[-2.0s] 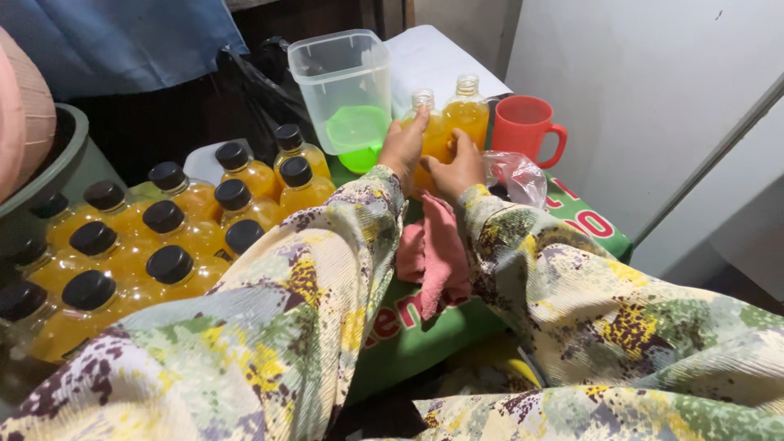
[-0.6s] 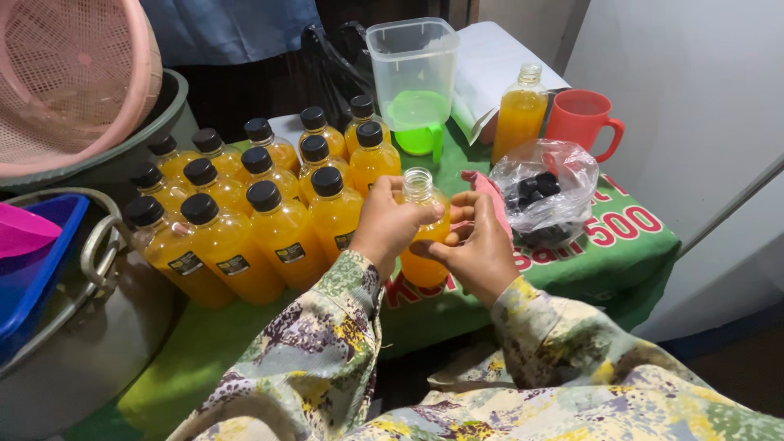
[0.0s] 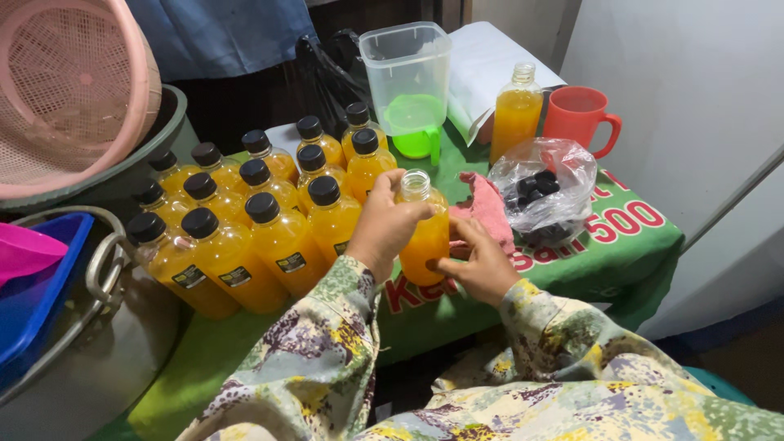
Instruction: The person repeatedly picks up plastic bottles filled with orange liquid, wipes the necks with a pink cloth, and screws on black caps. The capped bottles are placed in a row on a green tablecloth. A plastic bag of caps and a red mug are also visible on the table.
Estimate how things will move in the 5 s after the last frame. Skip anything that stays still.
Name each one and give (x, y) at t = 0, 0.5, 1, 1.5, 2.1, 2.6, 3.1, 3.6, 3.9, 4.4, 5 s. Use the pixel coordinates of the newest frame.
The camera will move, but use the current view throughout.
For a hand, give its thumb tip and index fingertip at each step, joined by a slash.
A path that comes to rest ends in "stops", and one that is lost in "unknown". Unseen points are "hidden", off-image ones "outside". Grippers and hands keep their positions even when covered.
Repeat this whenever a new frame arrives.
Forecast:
plastic bottle of orange juice: (423, 233) (413, 223) (406, 223) stops
black bottle cap: hidden hidden hidden hidden (476, 226) (483, 247) hidden hidden hidden (437, 169) (480, 255)
left hand: (427, 206)/(408, 173) (435, 223)/(385, 189) (449, 231)/(424, 173) (503, 284)/(496, 250) (465, 224)/(474, 221) (473, 247)/(471, 242) (464, 247)/(472, 250) (474, 257)/(474, 248) (414, 237)/(417, 234) (463, 247)/(469, 250) (497, 258)/(496, 247)
right hand: (434, 263)/(436, 215) (416, 263)/(444, 237) (498, 210)/(489, 197) (500, 204)/(510, 193) (485, 234)/(473, 214) (486, 266)/(474, 241) (486, 246)/(494, 245) (445, 153)/(438, 148) (395, 175)/(397, 169) (449, 175)/(449, 176) (518, 270)/(495, 258)

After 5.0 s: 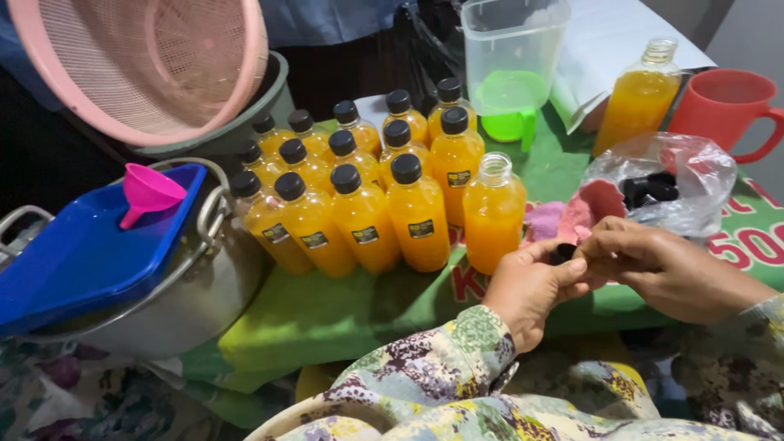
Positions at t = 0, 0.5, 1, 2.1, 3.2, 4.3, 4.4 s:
black bottle cap: (564, 254) hidden hidden (495, 149) (495, 160) stops
left hand: (583, 260)/(583, 248) (575, 256)/(561, 248) (589, 252)/(580, 251) (505, 162)/(492, 135) (491, 200)/(471, 143) (497, 203)/(464, 150) (498, 204)/(465, 152)
right hand: (607, 276)/(580, 260) (593, 258)/(572, 242) (598, 267)/(578, 247) (520, 161)/(504, 126) (502, 175)/(505, 153) (480, 181)/(500, 136) (484, 177)/(498, 132)

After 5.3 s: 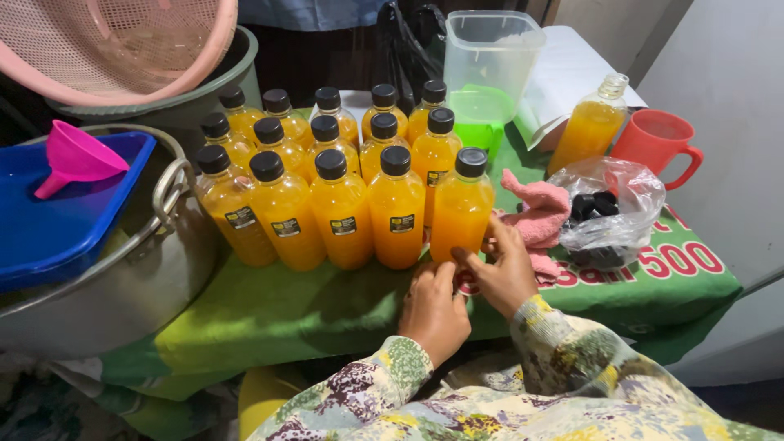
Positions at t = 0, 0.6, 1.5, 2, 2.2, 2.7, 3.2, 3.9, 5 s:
plastic bottle of orange juice: (462, 211) (469, 221) (462, 214) (460, 216) (457, 206) (446, 201) stops
plastic bottle of orange juice: (588, 127) (588, 127) (588, 127) (588, 127) (588, 127) (588, 127) (588, 127) (602, 105) (608, 68)
pink cloth: (537, 218) (537, 218) (537, 218) (537, 218) (537, 218) (517, 231) (560, 198) stops
black bottle cap: (470, 160) (479, 168) (472, 161) (470, 163) (466, 153) (454, 151) stops
left hand: (458, 298)/(453, 274) (464, 298)/(436, 239) (464, 292)/(454, 264) (465, 289)/(454, 265) (467, 296)/(452, 259) (477, 304)/(471, 277) (564, 180)/(546, 156) (597, 116)/(580, 110) (625, 78)/(579, 51)
right hand: (459, 250)/(481, 212) (472, 266)/(499, 231) (469, 267)/(482, 233) (465, 264)/(482, 249) (463, 255)/(481, 239) (520, 209)/(530, 197) (573, 171)/(604, 147) (606, 124)/(633, 108) (615, 89)/(630, 54)

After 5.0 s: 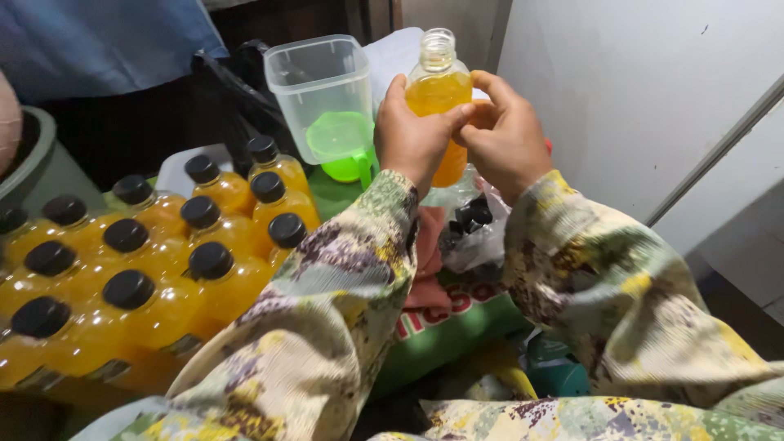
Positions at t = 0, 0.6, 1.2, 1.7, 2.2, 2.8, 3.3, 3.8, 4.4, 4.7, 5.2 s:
plastic bottle of orange juice: (440, 108) (389, 305) (372, 334) (384, 325) (386, 324) (389, 326) (391, 318) (391, 326) stops
pink cloth: (428, 260) (428, 260) (430, 277) (431, 328) (446, 339) (449, 335) (441, 290) (434, 336) (434, 336) hidden hidden
left hand: (464, 110)/(414, 84) (428, 292)/(364, 254) (417, 321)/(352, 282) (419, 316)/(365, 266) (427, 317)/(364, 268) (424, 323)/(365, 266) (420, 317)/(365, 260) (419, 323)/(371, 268) stops
right hand: (457, 123)/(464, 81) (448, 326)/(423, 270) (421, 280)/(419, 254) (424, 278)/(404, 264) (414, 285)/(400, 286) (417, 292)/(403, 277) (410, 237)/(401, 230) (480, 227)/(476, 223) (459, 217)/(448, 203) (463, 218)/(458, 208) (464, 267)/(460, 244)

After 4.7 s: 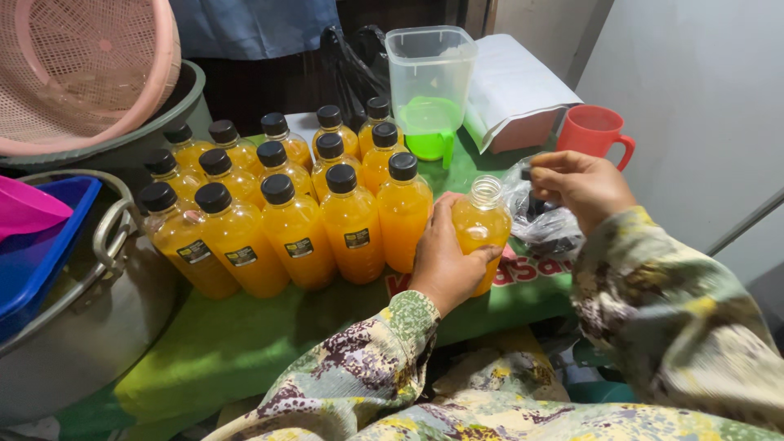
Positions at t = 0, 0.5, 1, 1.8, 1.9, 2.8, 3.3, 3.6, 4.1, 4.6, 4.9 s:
black bottle cap: hidden hidden (526, 163) (490, 186) (490, 185) (483, 188) (479, 189) (482, 187) stops
left hand: (494, 246)/(461, 197) (494, 246)/(461, 196) (498, 246)/(460, 194) (498, 237)/(474, 153) (502, 238)/(472, 155) (492, 238)/(446, 165) (490, 235)/(442, 162) (490, 236)/(445, 165) (502, 236)/(467, 187) stops
right hand: (540, 172)/(535, 165) (524, 233)/(522, 212) (531, 176)/(524, 153) (497, 203)/(479, 166) (498, 204)/(480, 164) (494, 207)/(492, 163) (485, 196)/(480, 154) (481, 196)/(479, 165) (485, 226)/(475, 216) (496, 205)/(482, 199) (555, 175)/(526, 154)

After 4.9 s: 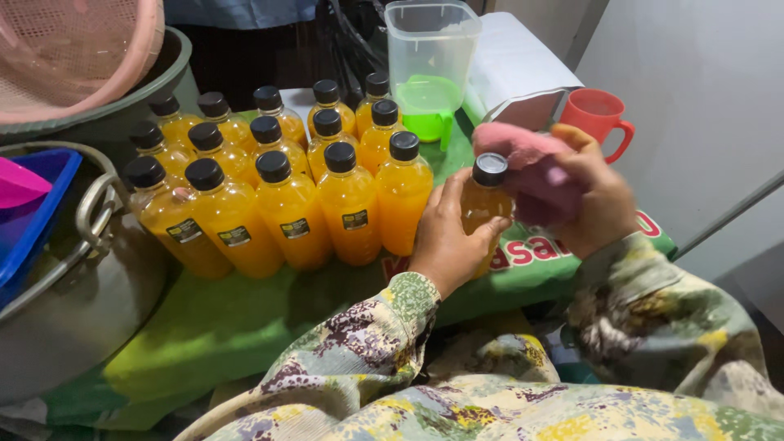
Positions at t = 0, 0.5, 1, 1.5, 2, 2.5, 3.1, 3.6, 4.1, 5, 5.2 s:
plastic bottle of orange juice: (485, 212) (482, 217) (486, 185) (484, 153) (478, 152) (473, 152) (492, 176) (497, 202) (485, 221) (446, 252) (422, 265)
pink cloth: (529, 168) (520, 197) (516, 213) (532, 213) (532, 213) (532, 213) (542, 199) (508, 262) (498, 288) (502, 288) (474, 375)
clear plastic bag of black caps: (560, 179) (560, 179) (560, 179) (569, 165) (534, 144) (523, 139) stops
black bottle cap: (490, 168) (487, 172) (492, 145) (487, 113) (478, 115) (474, 112) (495, 134) (498, 158) (488, 177) (437, 144) (410, 153)
left hand: (505, 221)/(473, 169) (501, 222)/(472, 169) (505, 190)/(472, 145) (499, 155)/(466, 119) (495, 156)/(458, 120) (501, 169)/(445, 117) (514, 191)/(470, 136) (517, 216)/(477, 155) (522, 232)/(451, 198) (504, 231)/(438, 183) (474, 237)/(418, 196)
right hand: (561, 155)/(531, 133) (505, 239)/(491, 228) (522, 234)/(518, 216) (555, 205)/(582, 160) (554, 130)/(561, 127) (527, 161)/(544, 124) (559, 177)/(554, 165) (505, 194)/(480, 187) (489, 218)/(467, 218) (514, 174)/(448, 173) (472, 246)/(419, 270)

